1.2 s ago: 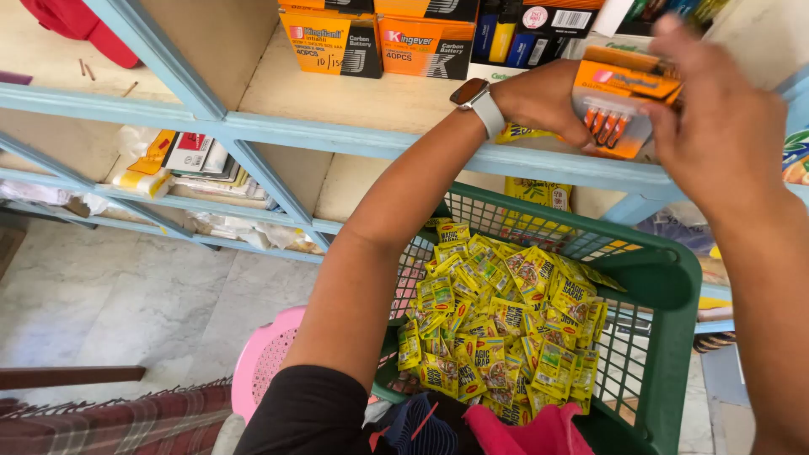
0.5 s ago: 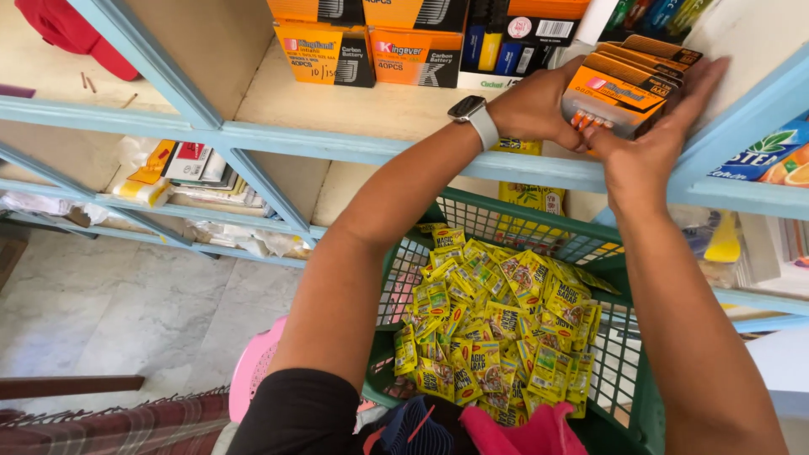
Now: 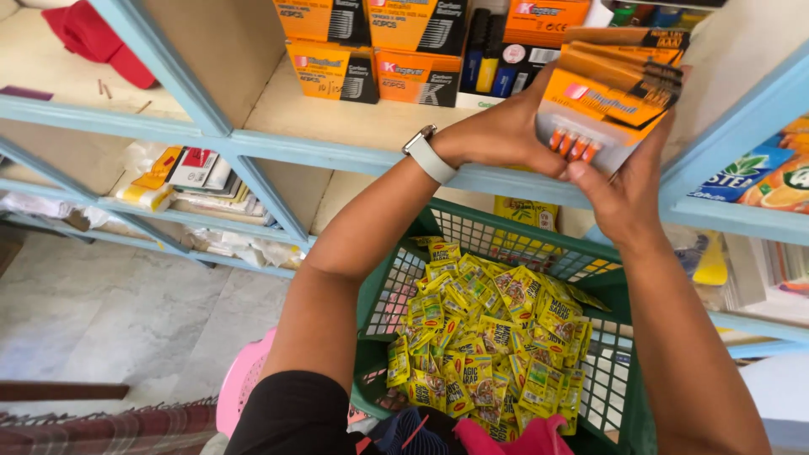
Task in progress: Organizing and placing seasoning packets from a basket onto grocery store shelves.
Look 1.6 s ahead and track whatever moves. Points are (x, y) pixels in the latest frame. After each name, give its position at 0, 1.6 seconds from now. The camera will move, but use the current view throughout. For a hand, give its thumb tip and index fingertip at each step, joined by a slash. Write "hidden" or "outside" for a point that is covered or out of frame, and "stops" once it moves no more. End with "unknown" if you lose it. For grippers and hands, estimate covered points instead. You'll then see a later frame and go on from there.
right hand: (574, 164)/(650, 85) (605, 123)/(612, 101)

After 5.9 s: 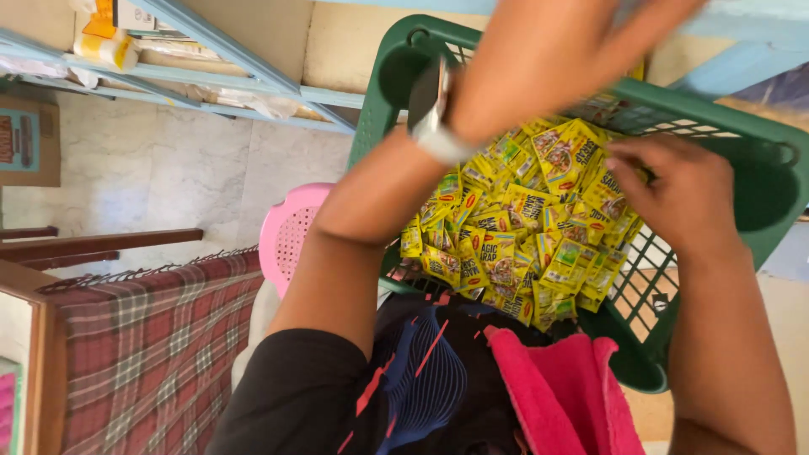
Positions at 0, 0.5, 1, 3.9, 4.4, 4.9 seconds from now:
yellow seasoning packet: (566, 152) (582, 155) (579, 179) hidden hidden outside
right hand: (611, 165)/(615, 152) (574, 221)/(573, 186) (597, 193)/(613, 167) (647, 25)/outside (646, 28)/outside (642, 66)/outside

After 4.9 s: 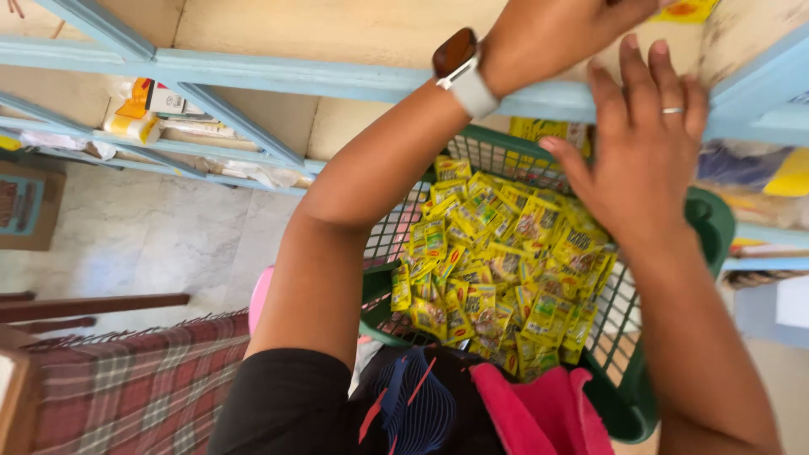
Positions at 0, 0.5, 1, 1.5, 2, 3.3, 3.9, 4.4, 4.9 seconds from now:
yellow seasoning packet: hidden (540, 213) (542, 218) (542, 226) (531, 240) outside outside outside hidden
right hand: (553, 144)/(602, 88) (543, 259)/(542, 233) (542, 260)/(542, 229) (551, 268)/(549, 207) (547, 265)/(553, 205) (562, 61)/(624, 19) (567, 50)/(623, 0) (564, 55)/(618, 8) (562, 113)/(600, 64)

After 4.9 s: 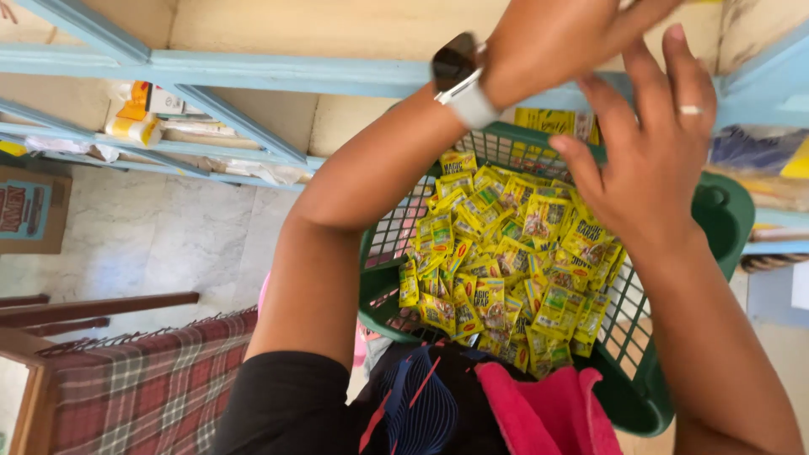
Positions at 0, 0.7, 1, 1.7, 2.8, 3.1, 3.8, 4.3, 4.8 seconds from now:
yellow seasoning packet: hidden (533, 231) (534, 238) (549, 237) outside outside outside outside (695, 29)
right hand: (555, 132)/(593, 84) (547, 261)/(547, 220) (557, 262)/(555, 218) (570, 243)/(576, 234) (581, 107)/(638, 42) (571, 91)/(627, 32) (564, 81)/(612, 35) (565, 82)/(611, 35) (566, 108)/(612, 55)

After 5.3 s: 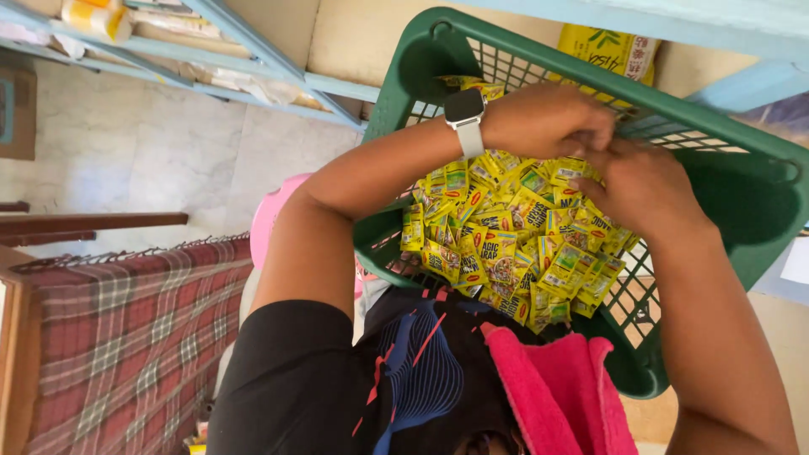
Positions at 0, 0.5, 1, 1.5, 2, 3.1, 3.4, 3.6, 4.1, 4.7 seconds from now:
yellow seasoning packet: hidden (584, 150) (578, 173) (619, 170) (575, 156) (665, 119) outside outside outside outside
left hand: (588, 155)/(596, 144) (560, 174)/(567, 164) (575, 154)/(586, 151) (573, 161)/(611, 135) (557, 147)/(579, 134) (633, 149)/(668, 108) outside outside outside outside
right hand: (576, 182)/(591, 157) (593, 193)/(591, 164) (568, 206)/(613, 114) (638, 169)/(633, 146) (583, 206)/(589, 205) (681, 129)/(705, 115) outside outside outside outside

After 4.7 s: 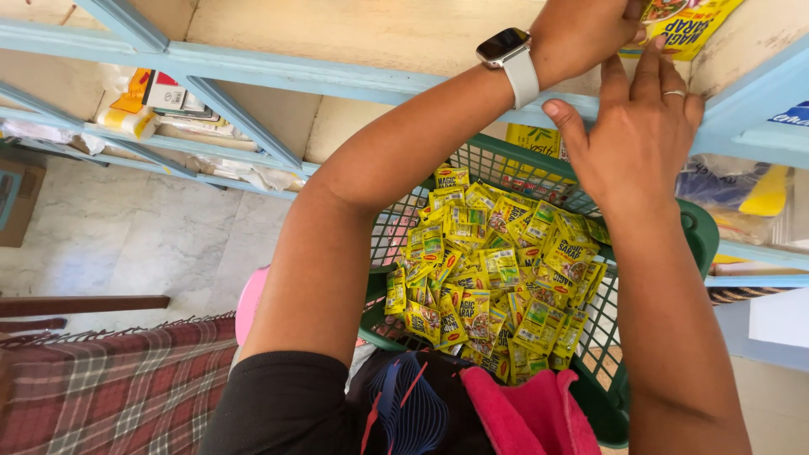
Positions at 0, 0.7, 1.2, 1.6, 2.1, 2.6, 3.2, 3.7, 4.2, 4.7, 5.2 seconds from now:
yellow seasoning packet: (676, 27) (694, 36) hidden hidden hidden hidden (717, 26) (717, 26) (717, 26) hidden hidden
yellow seasoning packet: hidden hidden hidden (511, 226) (518, 236) (532, 241) (572, 210) (619, 57) (645, 31) (677, 20) (694, 17)
left hand: (642, 31)/(631, 21) (663, 17)/(643, 17) (546, 232)/(542, 217) (487, 240)/(496, 228) (502, 237)/(489, 231) (520, 238)/(525, 227) (545, 224)/(552, 200) (599, 51)/(601, 33) (618, 33)/(607, 15) (640, 23)/(636, 3) (650, 30)/outside
right hand: (552, 109)/(620, 62) (563, 120)/(625, 62) (556, 220)/(569, 217) (522, 272)/(521, 240) (528, 274)/(528, 234) (544, 254)/(554, 238) (571, 222)/(585, 213) (612, 126)/(663, 108) (583, 120)/(607, 99) (572, 115)/(601, 103) (559, 99)/(612, 95)

